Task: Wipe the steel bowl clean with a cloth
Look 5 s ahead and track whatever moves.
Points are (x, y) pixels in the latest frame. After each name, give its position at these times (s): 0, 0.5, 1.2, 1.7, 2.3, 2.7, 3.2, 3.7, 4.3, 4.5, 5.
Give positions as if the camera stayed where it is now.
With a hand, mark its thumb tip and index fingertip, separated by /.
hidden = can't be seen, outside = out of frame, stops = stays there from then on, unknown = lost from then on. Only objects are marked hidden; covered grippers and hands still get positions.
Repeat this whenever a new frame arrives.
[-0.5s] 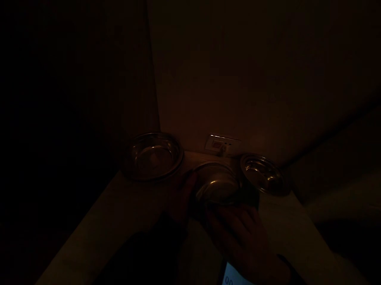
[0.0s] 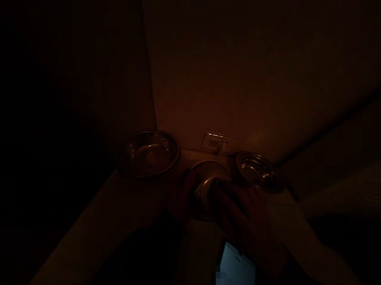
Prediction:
dark cloth: (219, 195) (224, 198) (209, 195) (210, 191) (224, 197) (226, 195) (232, 211) (232, 206) (232, 200) (249, 204) (237, 203)
right hand: (220, 207)/(213, 194) (216, 217)/(208, 207) (210, 205)/(202, 191) (213, 204)/(203, 190) (210, 218)/(198, 210) (204, 218)/(196, 209) (229, 226)/(213, 222) unknown

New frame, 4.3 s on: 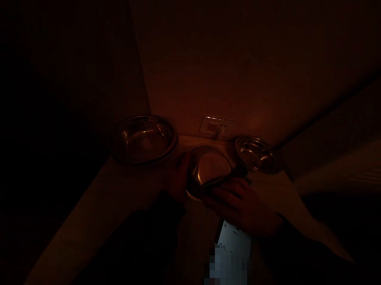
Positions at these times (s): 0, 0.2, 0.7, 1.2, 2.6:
dark cloth: (229, 180) (245, 184) (234, 183) (227, 187) (218, 182)
right hand: (217, 203)/(204, 199) (239, 204)/(225, 199) (234, 197)/(223, 190) (225, 199)/(215, 191) (220, 196)/(210, 188)

